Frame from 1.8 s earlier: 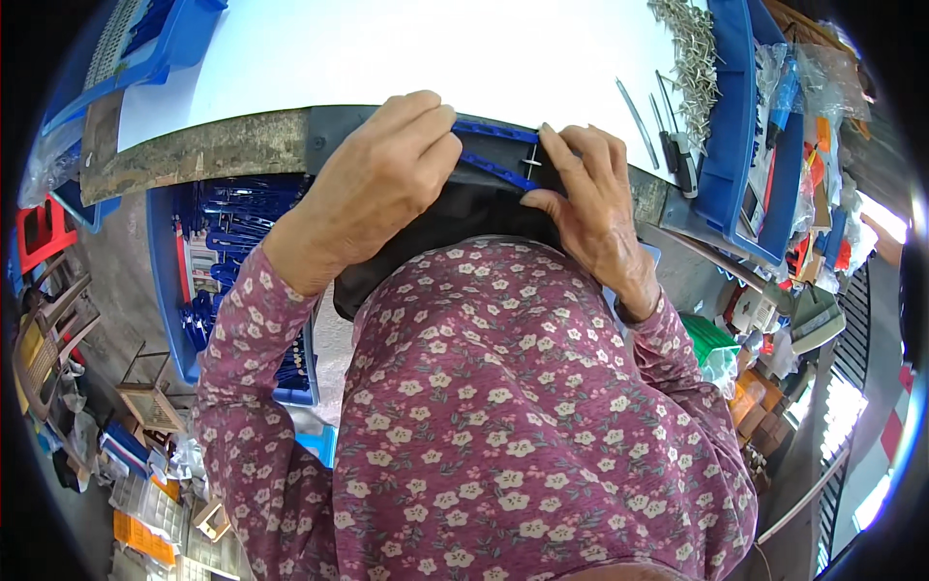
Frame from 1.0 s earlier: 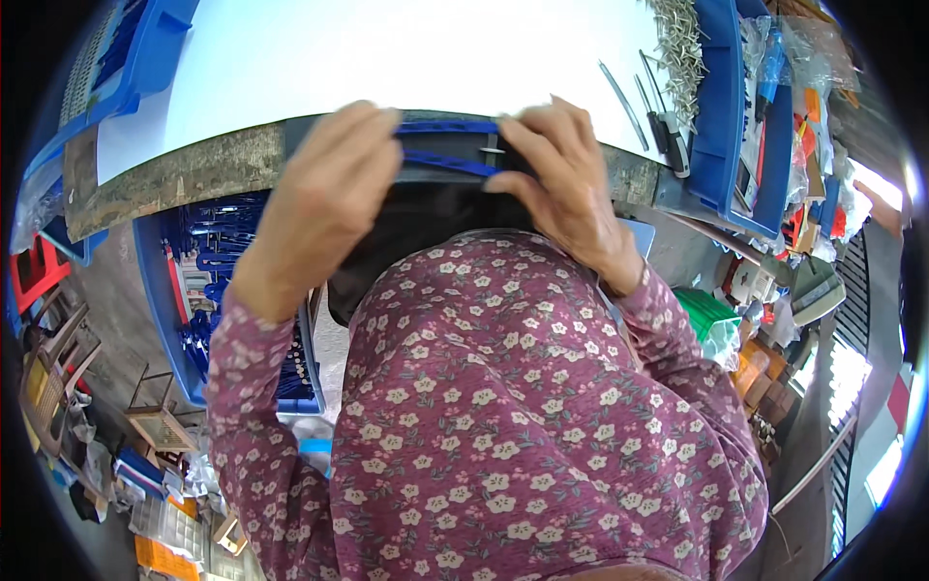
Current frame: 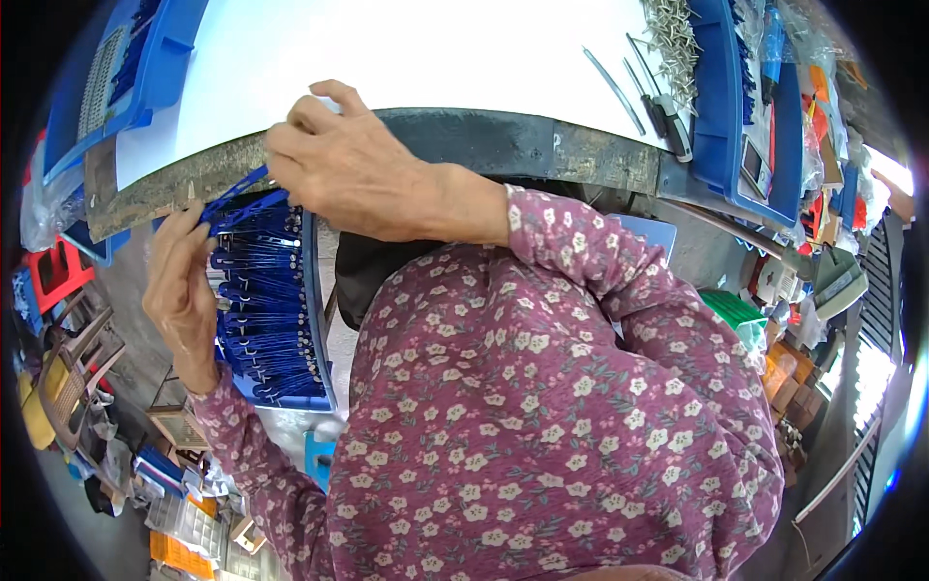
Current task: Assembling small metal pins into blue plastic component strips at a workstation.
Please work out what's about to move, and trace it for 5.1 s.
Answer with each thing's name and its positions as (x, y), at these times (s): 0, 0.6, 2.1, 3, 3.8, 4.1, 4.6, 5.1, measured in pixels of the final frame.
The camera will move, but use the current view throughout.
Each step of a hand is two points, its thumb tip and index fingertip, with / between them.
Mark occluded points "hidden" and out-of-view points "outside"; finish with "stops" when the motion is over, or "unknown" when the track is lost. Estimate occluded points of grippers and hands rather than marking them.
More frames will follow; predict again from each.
blue two-strip assembly with metal pin: (244, 196) (273, 181) (404, 157) (327, 176) (319, 165) (297, 176) (324, 208) (433, 103)
left hand: (205, 236)/(212, 217) (230, 220)/(237, 202) (340, 177)/(363, 148) (263, 206)/(276, 187) (258, 193)/(272, 170) (249, 209)/(254, 183) (331, 241)/(325, 222) (446, 130)/(450, 114)
right hand: (309, 187)/(288, 159) (343, 178)/(325, 153) (478, 166)/(465, 129) (393, 169)/(382, 143) (384, 159)/(365, 134) (355, 161)/(342, 146) (360, 147)/(326, 130) (445, 35)/outside

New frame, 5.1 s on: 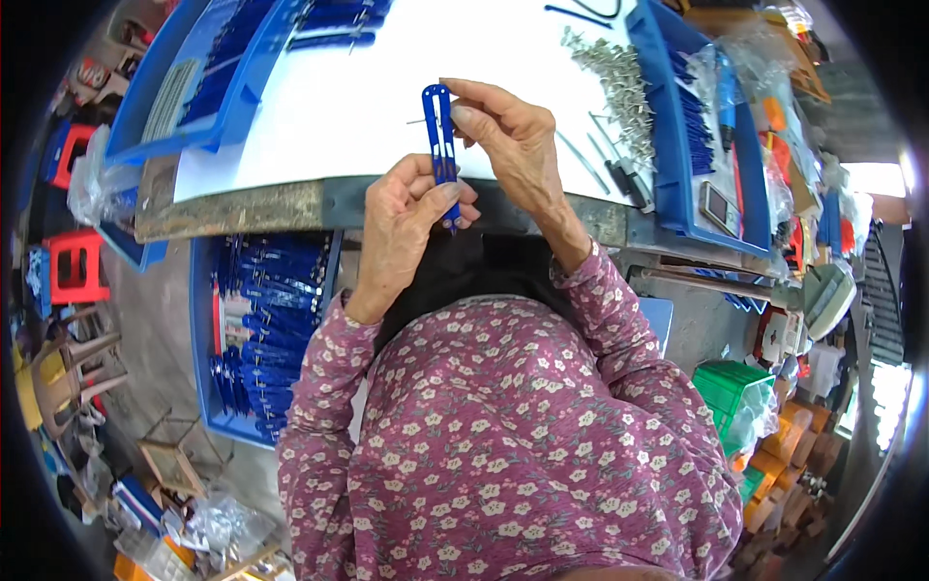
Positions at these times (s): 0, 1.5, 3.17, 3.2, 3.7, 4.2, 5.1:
blue two-strip assembly with metal pin: (443, 150) (409, 90) outside outside outside stops
left hand: (453, 185)/(457, 176) (403, 100)/(409, 102) (426, 63)/(432, 52) (424, 63)/(430, 52) (417, 61)/(420, 55) (203, 91)/(205, 79) (195, 113)/(206, 98)
right hand: (455, 117)/(444, 89) (474, 77)/(428, 47) outside outside (590, 44)/(586, 41) (605, 78)/(606, 73) (624, 72)/(624, 66)

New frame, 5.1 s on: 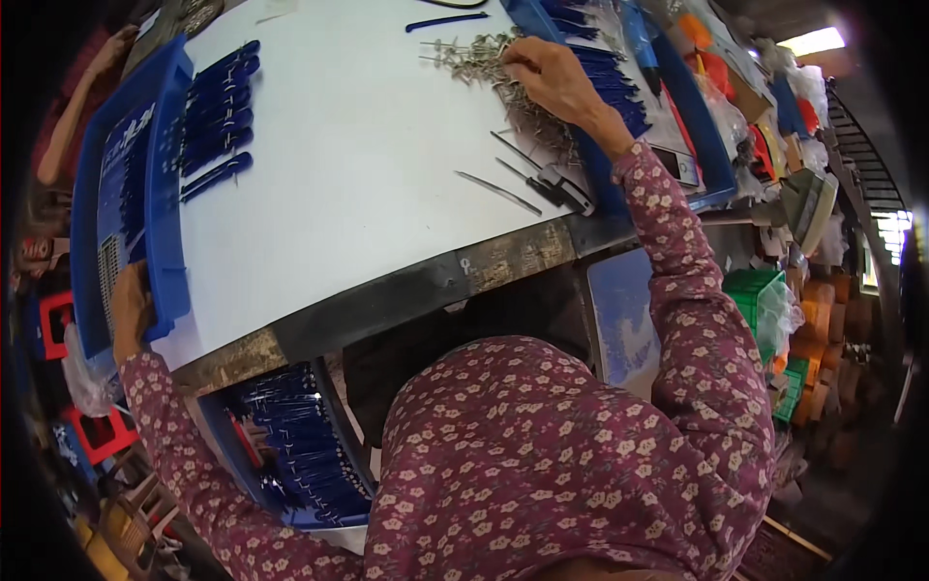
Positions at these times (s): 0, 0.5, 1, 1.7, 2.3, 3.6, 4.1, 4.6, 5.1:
blue plastic strip with hooked end: hidden hidden hidden hidden (66, 221) (378, 239) (386, 241) (391, 242) (397, 219)
small metal pin with disc: hidden hidden hidden hidden hidden (398, 208) (403, 210) (411, 213) (415, 216)
left hand: (137, 282)/(140, 263) (144, 271)/(145, 256) (164, 282)/(162, 257) (161, 271)/(153, 249) (79, 226)/(65, 206) (367, 207)/(397, 207) (377, 209)/(400, 212) (386, 208)/(404, 213) (399, 213)/(413, 210)
right hand: (510, 65)/(508, 57) (511, 124)/(514, 120) (518, 102)/(531, 101) (514, 91)/(525, 95) (473, 174)/(465, 183) (414, 209)/(404, 219) (416, 213)/(413, 223) (422, 212)/(419, 225) (425, 217)/(420, 228)

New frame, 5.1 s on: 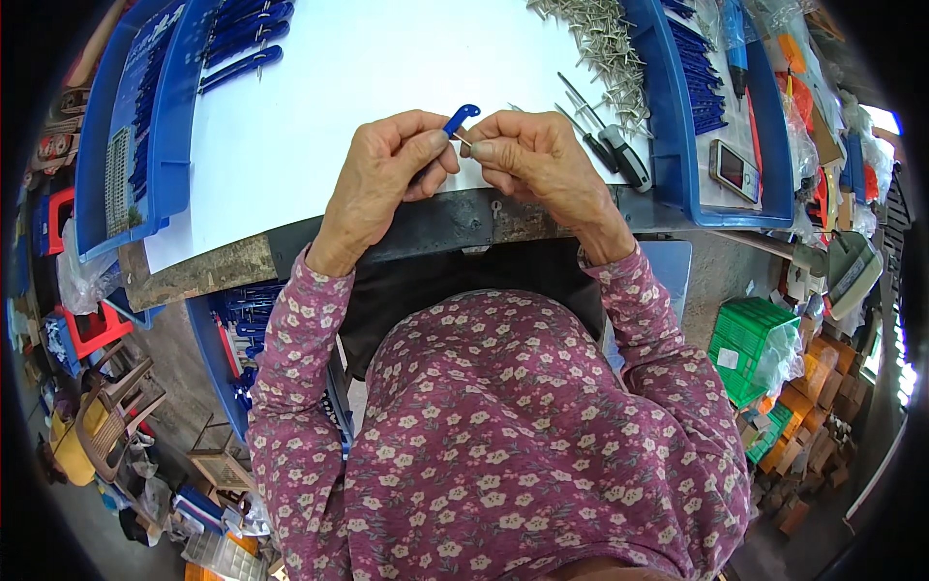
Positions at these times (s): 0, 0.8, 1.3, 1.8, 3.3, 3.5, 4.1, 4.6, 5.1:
blue plastic strip with hooked end: (441, 138) (448, 144) (442, 138) (437, 149) (426, 148) stops
small metal pin with disc: (463, 139) (474, 150) (474, 149) (463, 163) (446, 163) (448, 162) hidden hidden (462, 112)
left hand: (445, 132)/(461, 133) (469, 151)/(471, 153) (465, 143)/(467, 149) (456, 154)/(462, 163) (442, 155)/(444, 169) (439, 151)/(444, 164) (440, 149)/(442, 164) (439, 145)/(441, 158) (437, 122)/(445, 93)
right hand: (474, 142)/(465, 154) (486, 166)/(481, 152) (480, 159)/(474, 142) (469, 169)/(465, 174) (450, 169)/(446, 170) (441, 167)/(438, 167) (440, 165)/(436, 176) (445, 154)/(436, 166) (468, 123)/(472, 116)

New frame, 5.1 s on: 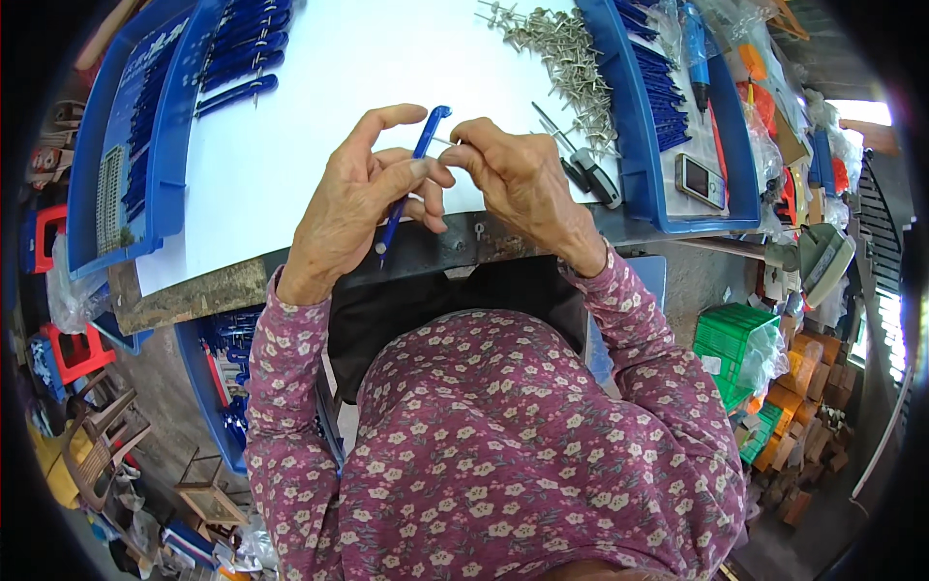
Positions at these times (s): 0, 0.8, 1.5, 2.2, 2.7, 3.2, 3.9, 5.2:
blue plastic strip with hooked end: (411, 174) (437, 117) (449, 97) (465, 111) (464, 131) (464, 136) (460, 153) (415, 170)
small metal pin with disc: (447, 142) (463, 117) (455, 158) (492, 123) (494, 139) (495, 155) (483, 172) (445, 162)
left hand: (427, 152)/(431, 124) (404, 90)/(432, 69) (419, 78)/(450, 59) (461, 123)/(473, 111) (482, 137)/(479, 129) (485, 143)/(478, 144) (479, 160)/(473, 156) (423, 148)/(431, 149)
right hand: (453, 152)/(456, 145) (470, 139)/(468, 132) (461, 177)/(468, 155) (481, 139)/(491, 114) (495, 161)/(498, 132) (636, 527)/(568, 572) (673, 166)/(666, 156) (663, 138)/(664, 122)

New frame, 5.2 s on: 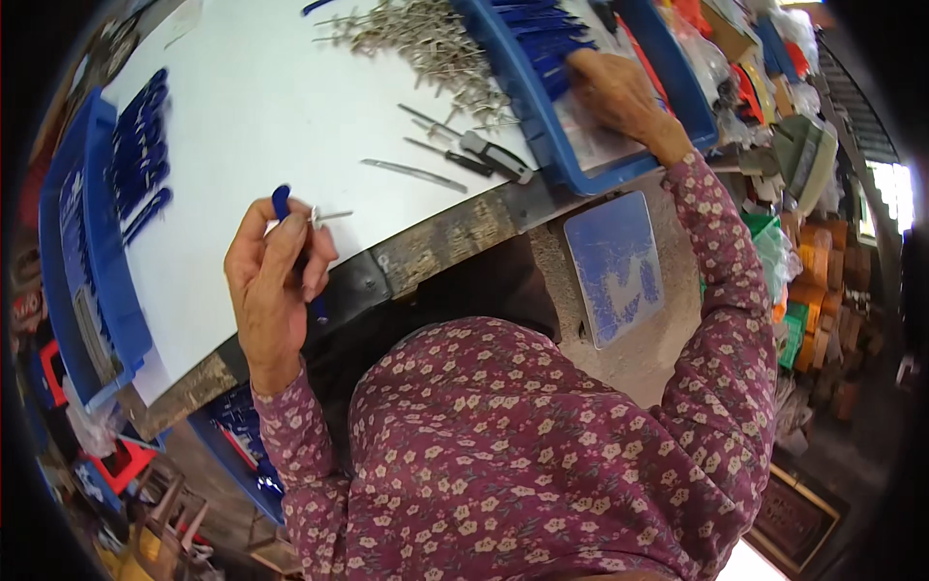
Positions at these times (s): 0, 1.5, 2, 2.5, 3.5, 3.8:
blue plastic strip with hooked end: (295, 240) (315, 254) (311, 254) (308, 257) (308, 246) (301, 233)
small metal pin with disc: (321, 218) (318, 197) (310, 201) (308, 203) (317, 193) (327, 161)
blue plastic strip with hooked end: hidden (370, 197) (365, 206) (357, 211) (357, 183) (352, 162)
left hand: (292, 217)/(304, 210) (307, 207)/(331, 179) (300, 211)/(321, 184) (297, 215)/(319, 189) (305, 199)/(327, 180) (315, 174)/(328, 166)
right hand: (579, 80)/(572, 62) (362, 168)/(334, 173) (354, 178)/(329, 180) (348, 188)/(330, 181) (350, 175)/(350, 162) (348, 161)/(337, 136)

